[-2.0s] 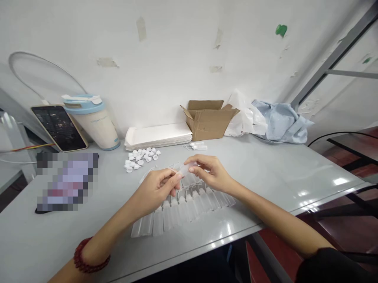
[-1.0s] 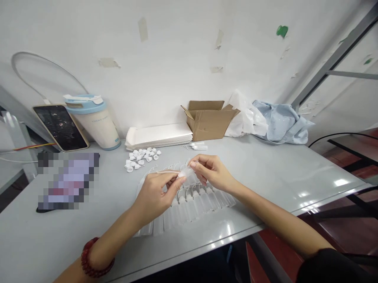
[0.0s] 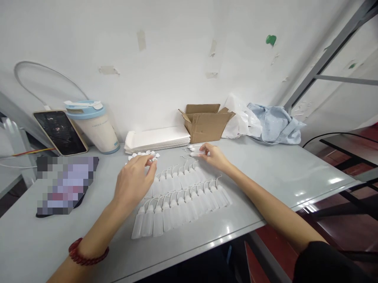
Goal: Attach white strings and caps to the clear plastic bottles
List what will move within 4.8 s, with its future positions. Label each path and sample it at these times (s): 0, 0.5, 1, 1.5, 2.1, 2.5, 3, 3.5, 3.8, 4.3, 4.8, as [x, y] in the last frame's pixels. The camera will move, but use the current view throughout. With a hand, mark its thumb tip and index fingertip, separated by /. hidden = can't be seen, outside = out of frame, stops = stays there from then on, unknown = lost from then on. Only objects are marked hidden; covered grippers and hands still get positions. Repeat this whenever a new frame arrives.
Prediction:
clear plastic bottle with string: [197, 172] [197, 172] [197, 172] [199, 172] [199, 171] [196, 163] [191, 182] [189, 176] [186, 171] stops
small white cap: hidden hidden hidden [139, 169] [149, 163] [166, 167] [177, 170] [180, 172] [178, 173] stops
left hand: [153, 162]/[153, 159] [136, 168]/[138, 164] [135, 170]/[139, 167] [137, 171]/[138, 175] [151, 165]/[149, 164] [169, 166]/[167, 169] [179, 170]/[180, 174] [180, 171]/[182, 172] [181, 172]/[180, 174] [180, 175]/[181, 177] [177, 175]/[176, 184]
right hand: [199, 155]/[200, 152] [202, 153]/[202, 151] [200, 155]/[200, 154] [202, 169]/[208, 173] [199, 170]/[210, 172] [198, 167]/[203, 168] [188, 181]/[188, 182] [185, 171]/[184, 175] [185, 166]/[186, 166] [186, 163]/[188, 167] [184, 169]/[184, 170]

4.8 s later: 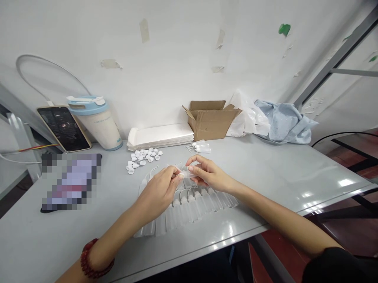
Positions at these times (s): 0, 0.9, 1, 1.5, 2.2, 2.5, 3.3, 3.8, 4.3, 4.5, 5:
left hand: [180, 174]/[179, 183] [186, 177]/[183, 178] [187, 176]/[185, 179] [185, 181]/[185, 181] [187, 179]/[187, 178] [187, 176]/[184, 189] [180, 167]/[179, 185] [183, 175]/[183, 177] [185, 171]/[183, 189] [183, 177]/[181, 194] [181, 177]/[182, 183]
right hand: [187, 168]/[188, 169] [189, 165]/[190, 169] [190, 166]/[190, 169] [190, 166]/[190, 171] [190, 164]/[190, 170] [190, 165]/[191, 170] [189, 168]/[187, 165] [192, 163]/[190, 168] [192, 164]/[190, 168] [192, 163]/[192, 169] [190, 163]/[196, 170]

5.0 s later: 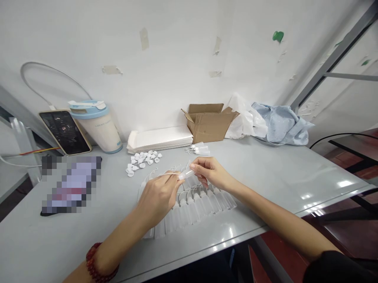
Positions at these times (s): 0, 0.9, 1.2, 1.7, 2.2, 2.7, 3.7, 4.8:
clear plastic bottle with string: [187, 173] [204, 157] [205, 153] stops
small white cap: [181, 177] [197, 159] [200, 155] stops
clear plastic bottle with string: hidden [196, 176] [196, 176] [196, 176] [196, 176] [196, 173] [192, 164] [188, 178]
small white cap: hidden hidden hidden hidden hidden hidden [165, 163] [180, 169]
left hand: [180, 179]/[181, 185] [148, 165]/[153, 162] [149, 166]/[153, 163] [151, 167]/[154, 165] [151, 167]/[155, 166] [152, 165]/[157, 163] [167, 163]/[167, 158] [179, 170]/[182, 166]
right hand: [189, 165]/[195, 173] [204, 157]/[208, 156] [209, 155]/[212, 152] [210, 155]/[212, 152] [195, 174]/[200, 177] [198, 173]/[207, 177] [190, 167]/[194, 166] [185, 178]/[183, 179]

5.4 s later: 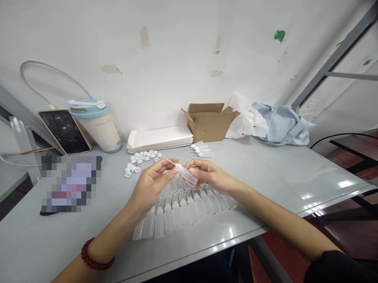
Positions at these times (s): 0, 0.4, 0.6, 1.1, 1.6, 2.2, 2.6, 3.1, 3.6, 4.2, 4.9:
left hand: [179, 168]/[180, 164] [178, 170]/[181, 169] [180, 170]/[182, 169] [180, 169]/[180, 169] [180, 171]/[178, 169] [180, 170]/[181, 171] [179, 169]/[181, 172] [181, 174]/[182, 172] [182, 175]/[184, 179] [183, 177]/[183, 187] [182, 171]/[183, 186]

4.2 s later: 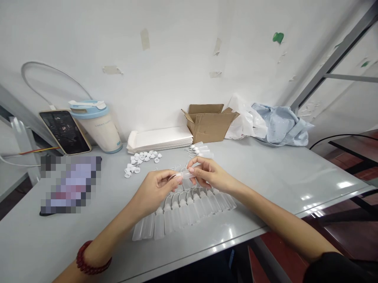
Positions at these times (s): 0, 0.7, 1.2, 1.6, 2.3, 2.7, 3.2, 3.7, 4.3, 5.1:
clear plastic bottle with string: [187, 175] [188, 173] [187, 175] [188, 173] [188, 175] [188, 173] [187, 177] [187, 170] [202, 156] [209, 155]
small white cap: [179, 175] [179, 175] [180, 178] [181, 177] [182, 179] [181, 177] [182, 180] [182, 171] [195, 157] [203, 156]
left hand: [183, 177]/[182, 187] [182, 172]/[183, 186] [183, 180]/[180, 191] [184, 174]/[183, 190] [182, 182]/[183, 189] [184, 178]/[183, 189] [184, 183]/[179, 195] [171, 175]/[174, 175] [133, 178]/[143, 175] [133, 180]/[144, 179]
right hand: [189, 169]/[190, 172] [185, 177]/[188, 171] [187, 173]/[190, 176] [187, 172]/[188, 172] [190, 170]/[190, 172] [189, 171]/[189, 172] [190, 169]/[190, 174] [190, 165]/[192, 167] [200, 156]/[202, 155] [211, 158]/[210, 155]

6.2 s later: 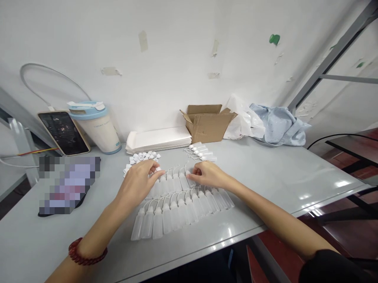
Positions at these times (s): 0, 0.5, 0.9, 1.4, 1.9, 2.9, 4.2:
clear plastic bottle with string: [191, 178] [193, 171] [185, 176] [187, 180] [186, 180] [182, 177] [183, 172]
small white cap: [158, 169] [168, 173] [173, 175] [175, 176] [177, 180] [173, 177] [176, 174]
left hand: [163, 170]/[159, 170] [174, 174]/[172, 173] [179, 178]/[177, 175] [180, 181]/[179, 174] [182, 184]/[182, 180] [181, 180]/[177, 180] [181, 175]/[179, 185]
right hand: [189, 176]/[198, 181] [190, 170]/[195, 174] [184, 180]/[188, 181] [186, 177]/[184, 184] [184, 172]/[186, 175] [183, 176]/[185, 179] [188, 170]/[190, 172]

